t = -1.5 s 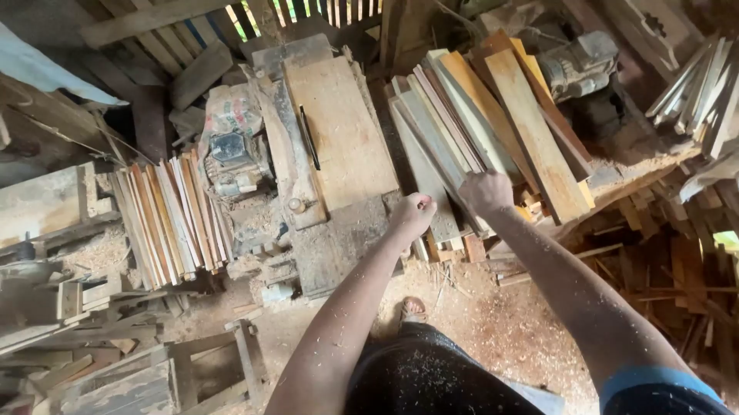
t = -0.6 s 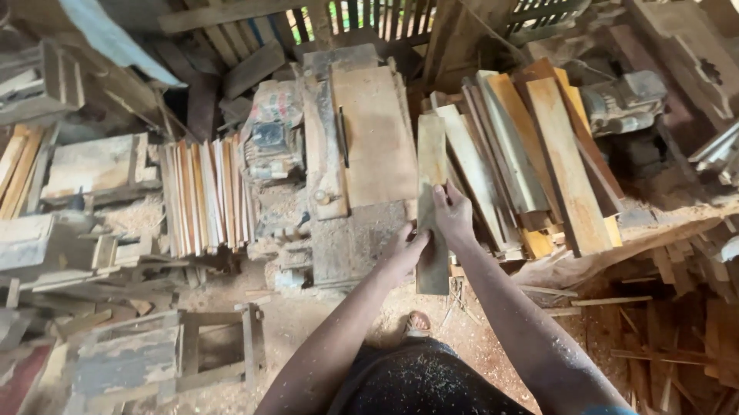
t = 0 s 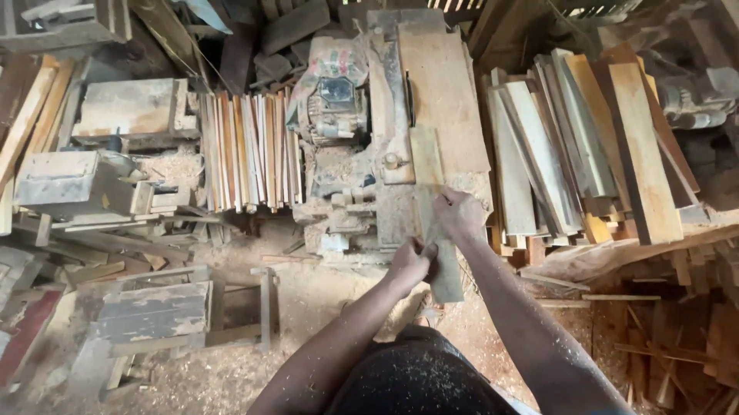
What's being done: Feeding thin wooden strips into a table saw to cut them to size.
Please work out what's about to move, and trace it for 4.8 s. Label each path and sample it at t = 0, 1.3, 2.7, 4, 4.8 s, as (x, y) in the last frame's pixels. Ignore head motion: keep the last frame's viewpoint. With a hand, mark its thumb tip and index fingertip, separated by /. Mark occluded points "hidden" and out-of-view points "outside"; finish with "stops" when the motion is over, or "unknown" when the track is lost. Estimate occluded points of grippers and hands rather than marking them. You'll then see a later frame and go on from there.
pale greenish wooden board: (435, 214) (430, 189) (423, 137) (435, 216) (430, 187)
left hand: (437, 245)/(428, 251) (429, 281)/(429, 234) (433, 211)/(425, 182) (449, 276)/(431, 249) (431, 274)/(428, 222)
right hand: (430, 197)/(432, 200) (425, 172)/(424, 174) (431, 154)/(431, 164) (431, 198)/(434, 207) (427, 171)/(431, 178)

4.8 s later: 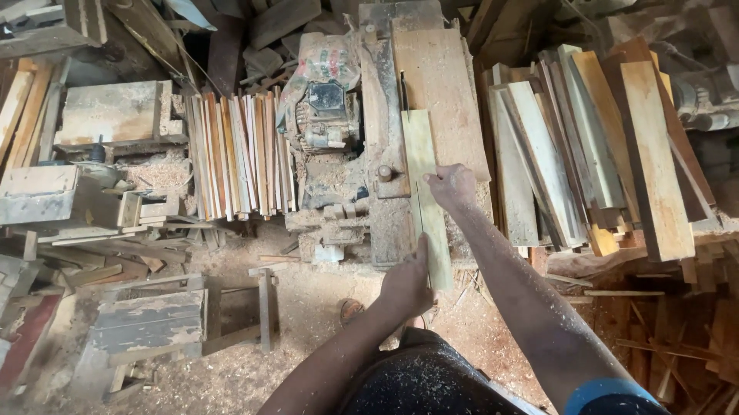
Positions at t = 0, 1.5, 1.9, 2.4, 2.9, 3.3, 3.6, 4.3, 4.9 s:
pale greenish wooden board: (426, 199) (491, 191) (497, 193) (434, 233) (427, 225) (425, 214) (423, 200) (417, 153) (420, 173)
thin pale wooden strip: hidden (464, 190) (473, 185) (476, 174) stops
left hand: (428, 297)/(424, 239) (490, 268)/(474, 255) (487, 245)/(471, 252) (441, 284)/(435, 284) (440, 330)/(426, 266) (428, 315)/(423, 259) (427, 298)/(422, 245) (418, 242)/(416, 196) (431, 262)/(417, 222)
right hand: (424, 179)/(428, 185) (483, 203)/(496, 199) (499, 200)/(507, 196) (433, 206)/(434, 204) (423, 194)/(429, 187) (423, 184)/(429, 178) (422, 181)/(423, 177) (423, 175)/(424, 170) (440, 204)/(440, 209)

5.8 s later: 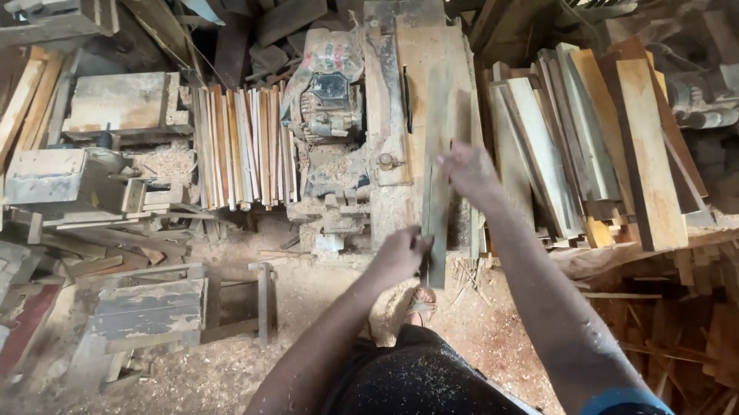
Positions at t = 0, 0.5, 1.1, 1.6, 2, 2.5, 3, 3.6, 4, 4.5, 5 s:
pale greenish wooden board: (436, 175) (426, 216) (424, 200) (422, 176) (418, 146) (423, 170) (475, 200) (457, 205) (430, 219) (421, 210) (419, 189)
thin pale wooden strip: hidden hidden hidden hidden hidden hidden (446, 187) (464, 166) stops
left hand: (439, 243)/(431, 238) (443, 278)/(421, 254) (446, 280)/(421, 237) (427, 265)/(421, 210) (425, 233)/(415, 180) (448, 247)/(424, 229) (456, 261)/(449, 254) (471, 233)/(471, 249) (437, 266)/(427, 261) (432, 310)/(425, 246) (430, 284)/(421, 227)
right hand: (439, 159)/(441, 170) (425, 193)/(422, 199) (417, 185)/(418, 193) (419, 159)/(425, 169) (421, 172)/(427, 179) (424, 190)/(434, 210) (471, 211)/(476, 202) (455, 213)/(458, 204) (428, 184)/(423, 184) (418, 170)/(419, 179) (418, 158)/(416, 154)

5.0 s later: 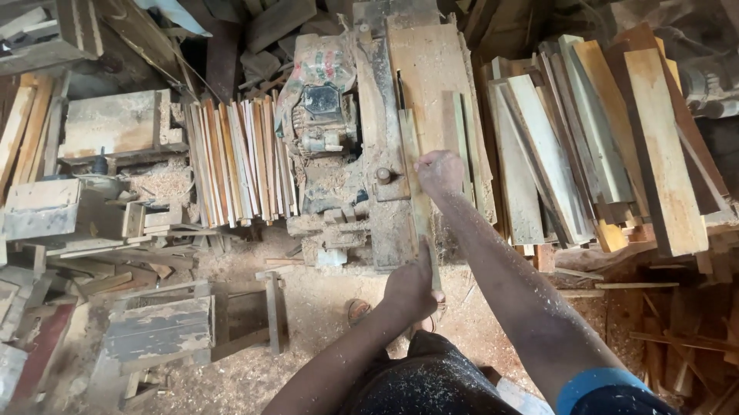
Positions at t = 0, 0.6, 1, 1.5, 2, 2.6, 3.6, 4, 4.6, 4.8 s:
pale greenish wooden board: (419, 202) (413, 164) (408, 138) (422, 222) (441, 232) (434, 178) (421, 216) (418, 196) (410, 151) (407, 138)
left hand: (435, 304)/(423, 244) (428, 258)/(417, 212) (419, 226)/(411, 181) (438, 287)/(431, 292) (424, 231)/(428, 263) (440, 266)/(431, 251) (452, 304)/(423, 261) (427, 298)/(421, 237) (429, 245)/(417, 190) (426, 230)/(413, 177)
right hand: (417, 166)/(415, 162) (417, 190)/(420, 190) (412, 159)/(413, 160) (438, 246)/(435, 251) (440, 220)/(416, 208) (442, 164)/(446, 179) (418, 195)/(417, 195) (420, 175)/(418, 175) (422, 178)/(419, 177) (419, 161)/(414, 161)

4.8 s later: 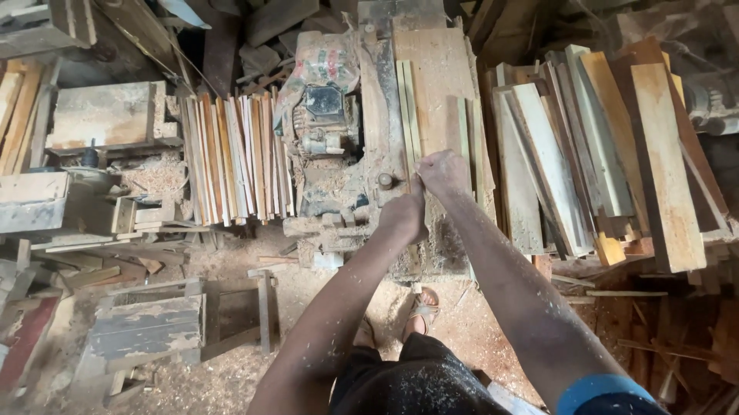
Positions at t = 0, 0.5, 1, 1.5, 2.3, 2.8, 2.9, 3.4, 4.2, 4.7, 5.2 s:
pale greenish wooden board: (411, 145) (425, 235) (447, 205) (432, 161) (189, 164) (189, 143) (188, 144) (188, 154) stops
thin pale wooden strip: (476, 175) (476, 175) (476, 175) (451, 163) (203, 164) (206, 143) (204, 144) (203, 157) stops
thin pale wooden strip: (466, 173) (466, 173) (466, 173) (443, 162) (196, 164) (198, 144) (197, 145) (196, 156) stops
left hand: (426, 239)/(414, 184) (451, 325)/(434, 326) (457, 276)/(449, 268) (456, 273)/(437, 264) (208, 214)/(197, 219) (202, 193)/(204, 189) (201, 187)/(202, 192) (214, 183)/(227, 171) (523, 214)/(512, 185) (549, 217)/(537, 194) (565, 216)/(545, 197)
right hand: (420, 167)/(415, 166) (430, 270)/(431, 266) (449, 243)/(466, 250) (444, 225)/(446, 215) (205, 194)/(221, 191) (193, 187)/(204, 177) (190, 189)/(203, 174) (228, 186)/(232, 161) (515, 182)/(530, 162) (537, 193)/(549, 186) (568, 177)/(566, 178)

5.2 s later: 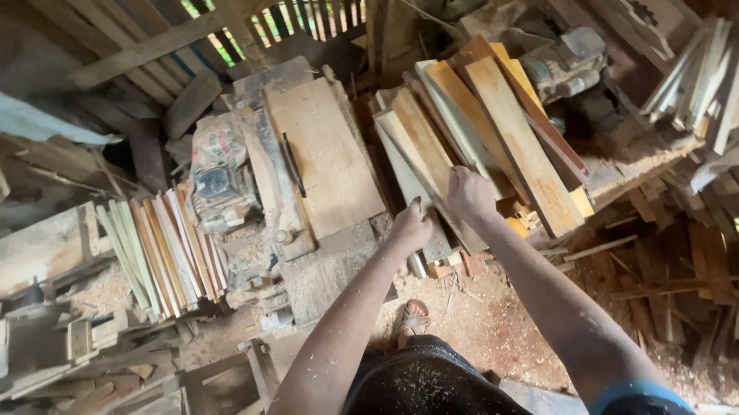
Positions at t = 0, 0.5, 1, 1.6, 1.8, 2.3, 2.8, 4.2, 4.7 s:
yellowish wooden board: (439, 171) (364, 240) (345, 273) (331, 276) (330, 275) (328, 267) (323, 248) (316, 225) (332, 291)
left hand: (436, 220)/(424, 204) (369, 269)/(367, 264) (339, 314)/(332, 305) (354, 363)/(314, 312) (360, 373)/(315, 314) (349, 368)/(326, 313) (348, 344)/(327, 294) (344, 301)/(328, 275) (290, 327)/(311, 356)
right hand: (449, 177)/(452, 177) (368, 233)/(373, 223) (353, 247)/(356, 238) (345, 245)/(345, 240) (343, 245)/(347, 237) (336, 239)/(337, 234) (327, 224)/(329, 217) (353, 240)/(355, 240) (348, 275)/(329, 261)

